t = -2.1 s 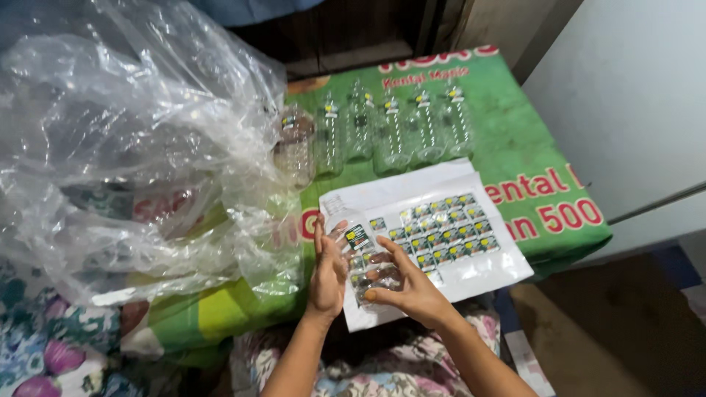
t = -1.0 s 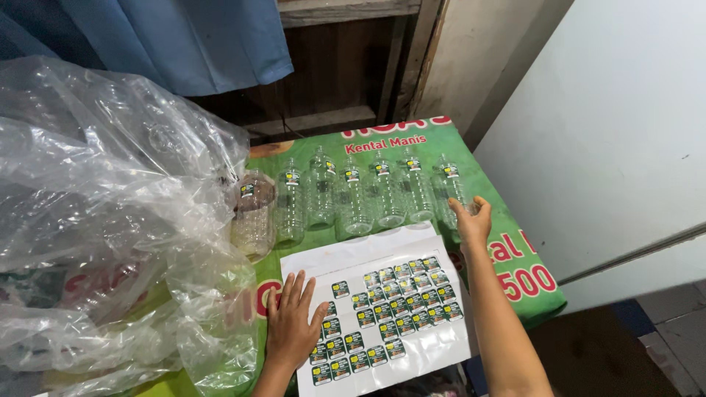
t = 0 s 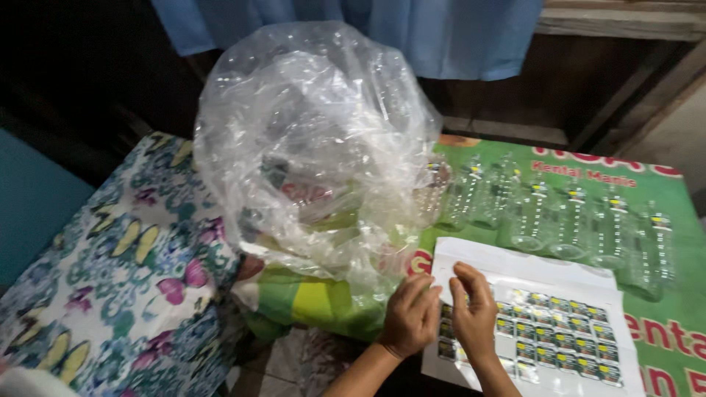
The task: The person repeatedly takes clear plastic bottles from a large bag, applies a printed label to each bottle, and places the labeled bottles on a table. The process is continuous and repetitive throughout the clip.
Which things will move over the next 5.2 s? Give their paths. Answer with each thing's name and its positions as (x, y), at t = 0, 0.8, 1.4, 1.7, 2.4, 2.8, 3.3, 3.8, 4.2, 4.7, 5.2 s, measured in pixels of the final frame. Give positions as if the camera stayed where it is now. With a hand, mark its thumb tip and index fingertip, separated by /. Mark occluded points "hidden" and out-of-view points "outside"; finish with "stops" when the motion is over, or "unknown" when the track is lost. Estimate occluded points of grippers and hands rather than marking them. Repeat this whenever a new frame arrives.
clear plastic bottle: hidden hidden (351, 175) (357, 197) (445, 357) (459, 359) (458, 349) (467, 357) (442, 338) (419, 283) (419, 285)
left hand: (432, 295)/(435, 287) (356, 259)/(339, 242) (357, 259)/(336, 239) (353, 259)/(335, 242) (457, 341)/(458, 296) (460, 330)/(456, 297) (454, 324)/(450, 289) (447, 324)/(451, 297) (437, 309)/(436, 285) (420, 266)/(425, 260) (421, 268)/(424, 260)
right hand: (453, 280)/(455, 268) (341, 210)/(343, 193) (334, 199)/(341, 188) (369, 203)/(373, 191) (497, 306)/(491, 283) (473, 350)/(495, 300) (468, 343)/(485, 302) (498, 348)/(480, 303) (466, 332)/(472, 304) (503, 304)/(506, 293) (486, 295)/(493, 277)

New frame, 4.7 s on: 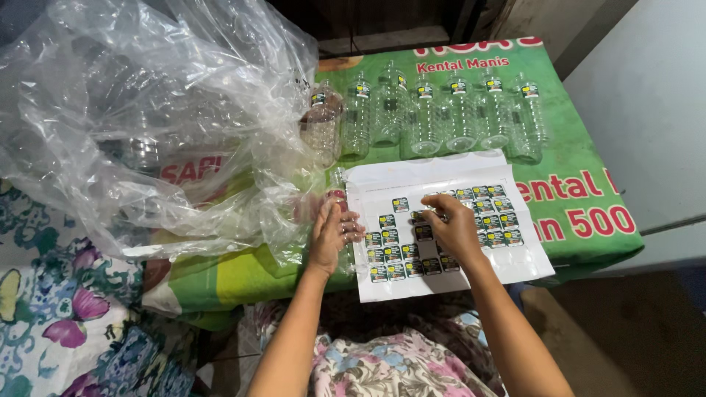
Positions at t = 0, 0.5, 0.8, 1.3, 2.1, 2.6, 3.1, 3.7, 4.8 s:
clear plastic bottle: (343, 223) (345, 224) (344, 224) (344, 224) (343, 223) (344, 224) (343, 224) (344, 225) (362, 216)
left hand: (337, 206)/(343, 198) (340, 207)/(343, 198) (340, 207)/(344, 198) (340, 206)/(344, 198) (340, 207)/(345, 200) (341, 207)/(344, 199) (342, 207)/(347, 200) (343, 207)/(346, 199) (377, 212)/(352, 191)
right hand: (424, 213)/(424, 201) (409, 209)/(410, 191) (407, 208)/(409, 195) (407, 207)/(409, 198) (405, 209)/(406, 197) (405, 208)/(408, 199) (406, 206)/(408, 197) (407, 203)/(409, 202) (405, 206)/(411, 196)

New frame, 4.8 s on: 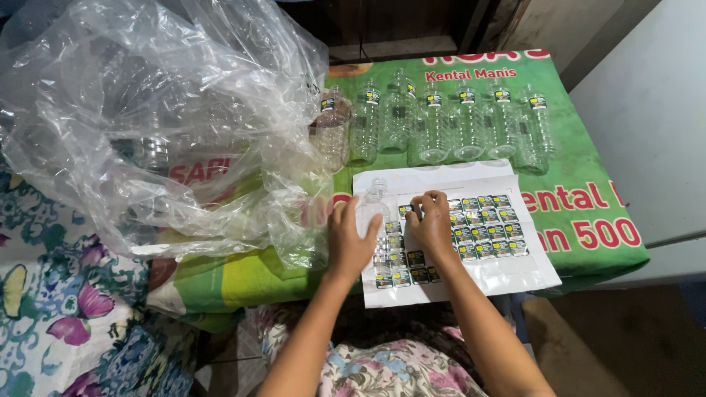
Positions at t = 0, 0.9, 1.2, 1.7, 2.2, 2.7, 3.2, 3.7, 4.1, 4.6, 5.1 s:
clear plastic bottle: (366, 223) (341, 230) stops
left hand: (382, 218)/(358, 197) (409, 248)/(413, 227) (396, 241)/(394, 214) (403, 219)/(404, 202) (404, 219)/(404, 208) (405, 221)/(406, 203) (410, 223)/(406, 208) (412, 222)/(407, 205) (407, 218)/(405, 206) (410, 219)/(403, 199) (401, 222)/(400, 198)

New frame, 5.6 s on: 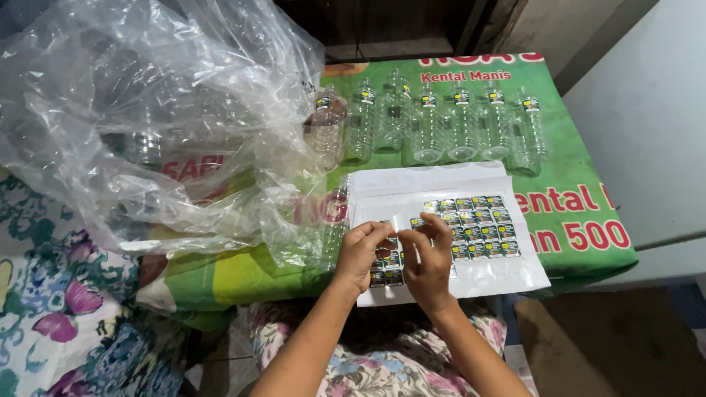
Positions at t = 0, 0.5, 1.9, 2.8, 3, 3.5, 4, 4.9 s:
small printed label sticker: (396, 233) (391, 247) (398, 247) (399, 248) (403, 246) (394, 240) stops
left hand: (387, 226)/(390, 232) (388, 254)/(386, 256) (393, 253)/(393, 258) (389, 249)/(388, 260) (396, 245)/(401, 252) (385, 236)/(392, 240) (384, 239)/(394, 245) (386, 251)/(383, 247)
right hand: (404, 237)/(403, 232) (398, 251)/(404, 219) (404, 249)/(410, 222) (410, 246)/(421, 221) (408, 246)/(416, 227) (398, 260)/(413, 228) (402, 257)/(400, 248) (404, 249)/(404, 237)

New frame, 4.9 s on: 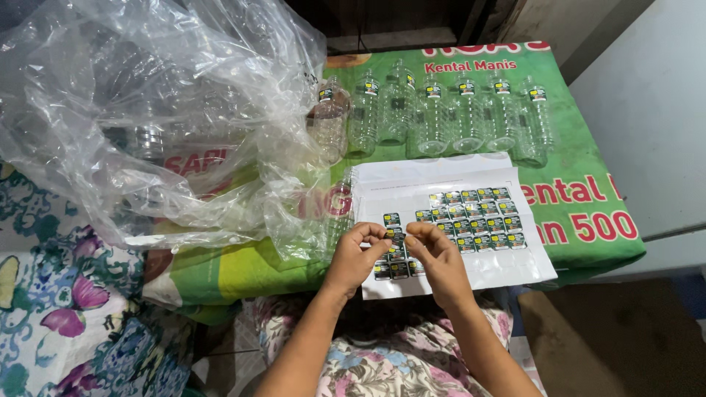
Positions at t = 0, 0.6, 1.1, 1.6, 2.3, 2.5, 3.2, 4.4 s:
clear plastic bottle: (339, 221) (336, 223) (381, 257) (391, 279) (384, 270) stops
small printed label sticker: (397, 237) (413, 230) (436, 198) (425, 204) (416, 249) (403, 259) (396, 263) (396, 262)
left hand: (390, 245)/(388, 241) (367, 226)/(334, 190) (376, 258)/(363, 217) (385, 265)/(386, 235) (383, 255)/(373, 222) stops
right hand: (409, 243)/(408, 230) (424, 235)/(421, 230) (411, 250)/(436, 209) (409, 248)/(427, 212) (435, 251)/(429, 250) (420, 260)/(416, 264) (411, 259)/(407, 264) (411, 258)/(407, 264)

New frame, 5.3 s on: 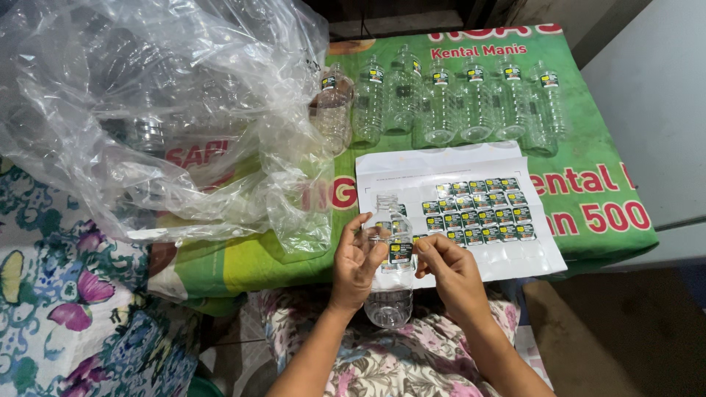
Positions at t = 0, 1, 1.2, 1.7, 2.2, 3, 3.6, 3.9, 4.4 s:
clear plastic bottle: (389, 265) (390, 266) (391, 265) (376, 237) (491, 184) (601, 144) (581, 118) (573, 117) (579, 119)
small printed label sticker: (400, 251) (396, 248) (396, 247) (374, 215) (509, 191) (628, 118) (593, 88) (584, 87) (583, 89)
left hand: (383, 247)/(371, 215) (380, 245)/(375, 214) (379, 241)/(375, 212) (352, 220)/(344, 199) (445, 205)/(440, 182) (533, 201)/(531, 179) (539, 205)/(535, 181) (540, 207)/(533, 184) (540, 202)/(540, 192)
right hand: (422, 245)/(413, 253) (415, 247)/(418, 237) (413, 253)/(417, 238) (387, 281)/(401, 224) (460, 224)/(499, 188) (584, 163)/(611, 158) (566, 130)/(599, 128) (565, 126)/(595, 124) (592, 145)/(605, 144)

